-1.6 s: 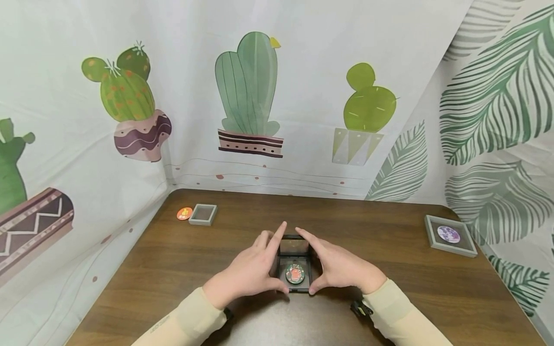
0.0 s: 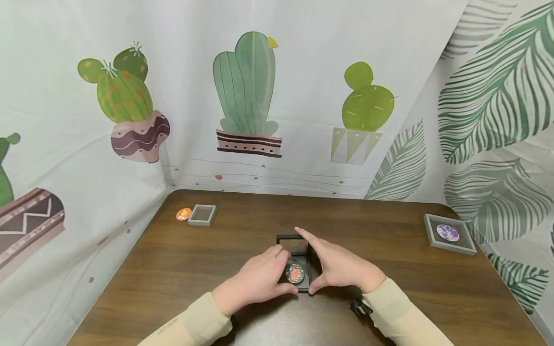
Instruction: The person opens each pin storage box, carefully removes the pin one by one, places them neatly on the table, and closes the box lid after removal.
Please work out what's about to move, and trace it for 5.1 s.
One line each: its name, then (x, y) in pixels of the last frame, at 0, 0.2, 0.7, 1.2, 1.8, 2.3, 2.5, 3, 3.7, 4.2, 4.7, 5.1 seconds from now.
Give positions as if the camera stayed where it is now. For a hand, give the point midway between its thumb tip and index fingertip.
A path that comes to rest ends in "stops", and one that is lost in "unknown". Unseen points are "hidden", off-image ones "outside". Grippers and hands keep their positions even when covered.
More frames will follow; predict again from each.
round green and red pin: (295, 274) (295, 274) (295, 274) (297, 274) (298, 273) (298, 273) (298, 273) (299, 272) (298, 272) (290, 267) (284, 253) (271, 234)
left hand: (286, 274) (286, 276) (287, 276) (289, 276) (290, 276) (290, 276) (290, 276) (289, 279) (286, 276) (285, 269) (284, 252) (269, 233)

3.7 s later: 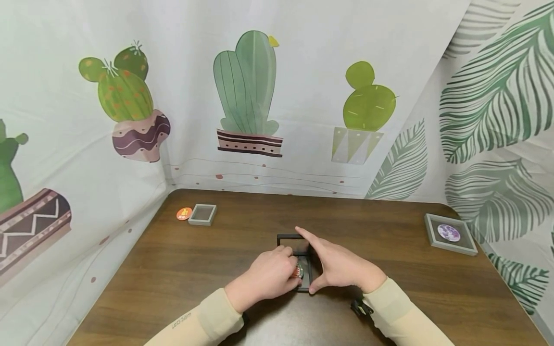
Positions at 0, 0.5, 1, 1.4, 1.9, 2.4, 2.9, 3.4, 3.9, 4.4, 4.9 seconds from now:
round green and red pin: (299, 272) (291, 266) (285, 252) (272, 234) (254, 222) (233, 218) (227, 219) stops
left hand: (287, 276) (285, 269) (284, 251) (270, 233) (252, 220) (230, 216) (222, 217) (221, 217) (220, 216) (223, 214) (243, 210)

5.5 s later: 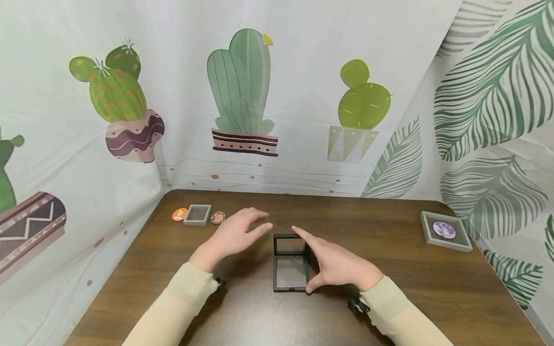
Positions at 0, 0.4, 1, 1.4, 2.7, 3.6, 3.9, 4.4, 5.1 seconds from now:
left hand: (264, 220) (271, 227) (276, 233) (275, 239) (275, 243) (278, 255) (277, 256) (276, 262) (276, 266)

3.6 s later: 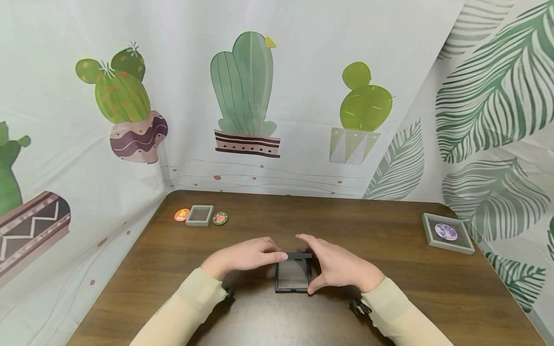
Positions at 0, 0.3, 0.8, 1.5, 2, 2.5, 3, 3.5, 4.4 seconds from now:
left hand: (280, 255) (279, 257) (278, 263) (277, 267) (277, 269) (276, 272) (276, 275) stops
right hand: (295, 261) (295, 262) (295, 262) (297, 266) (297, 270) stops

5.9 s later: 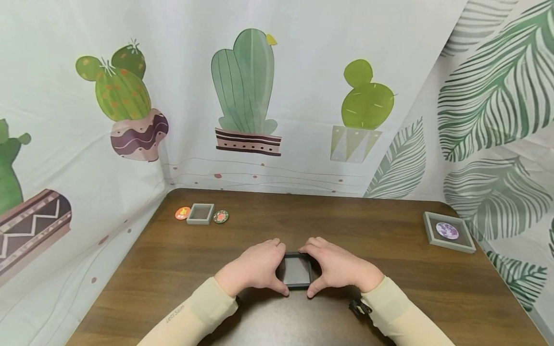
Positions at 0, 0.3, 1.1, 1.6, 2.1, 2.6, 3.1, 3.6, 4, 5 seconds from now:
right hand: (296, 272) (296, 271) (298, 269) (304, 259) (337, 226) (379, 210) (411, 208) (424, 213) (427, 217) (432, 223)

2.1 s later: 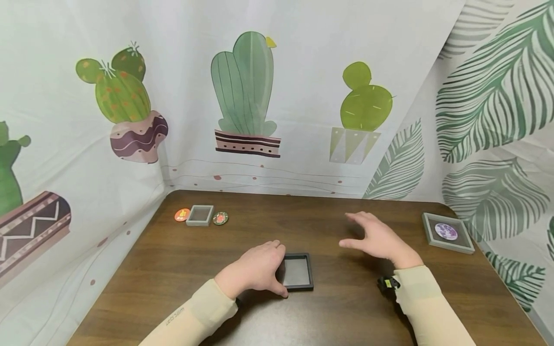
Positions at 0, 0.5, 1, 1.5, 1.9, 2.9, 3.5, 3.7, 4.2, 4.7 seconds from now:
black-framed display box: (297, 272) (297, 272) (297, 272) (297, 271) (297, 272) (297, 272) (297, 271) (297, 271) (292, 267) (270, 239)
left hand: (277, 278) (277, 278) (277, 278) (277, 279) (277, 279) (277, 279) (278, 277) (280, 274) (275, 267) (255, 238)
right hand: (337, 227) (378, 211) (410, 209) (423, 214) (426, 218) (431, 224) stops

